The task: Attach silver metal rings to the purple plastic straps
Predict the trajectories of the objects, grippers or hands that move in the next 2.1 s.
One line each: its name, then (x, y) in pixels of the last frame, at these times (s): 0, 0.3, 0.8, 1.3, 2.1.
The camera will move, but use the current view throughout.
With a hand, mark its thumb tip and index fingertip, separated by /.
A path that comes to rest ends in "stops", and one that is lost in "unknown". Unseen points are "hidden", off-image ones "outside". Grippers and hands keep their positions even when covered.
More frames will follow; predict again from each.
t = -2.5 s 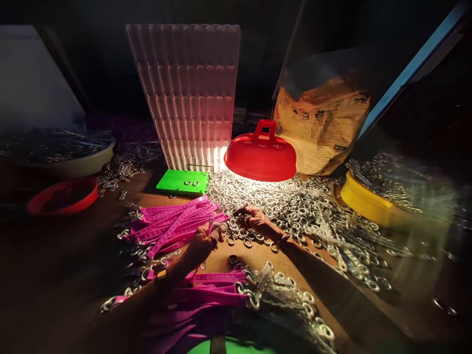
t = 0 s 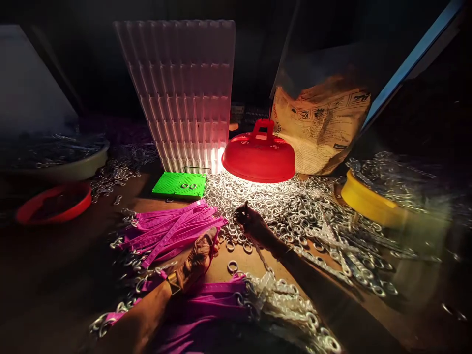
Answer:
purple plastic strap: (210, 246) (205, 267) (205, 274) (201, 285) (157, 314)
white plastic strap: (264, 261) (247, 275) (246, 278) (251, 278) (261, 296)
silver metal ring: (237, 214) (226, 232) (225, 236) (224, 236) hidden
left hand: (214, 233)/(216, 243) (219, 236)/(213, 244) (221, 237)/(215, 246) (232, 251)/(225, 256) outside
right hand: (235, 213)/(238, 215) (225, 230)/(229, 232) (222, 236)/(225, 239) (223, 241)/(222, 240) outside/(232, 341)

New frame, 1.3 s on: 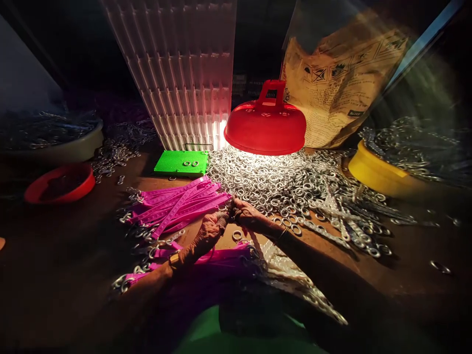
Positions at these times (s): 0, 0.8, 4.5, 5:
purple plastic strap: (209, 250) (171, 274) hidden hidden
white plastic strap: (256, 244) (265, 257) hidden hidden
left hand: (238, 220)/(231, 225) (247, 306)/(232, 322) unknown
right hand: (228, 213)/(227, 212) (246, 319)/(239, 293) (261, 175)/(255, 170) (259, 180)/(251, 177)

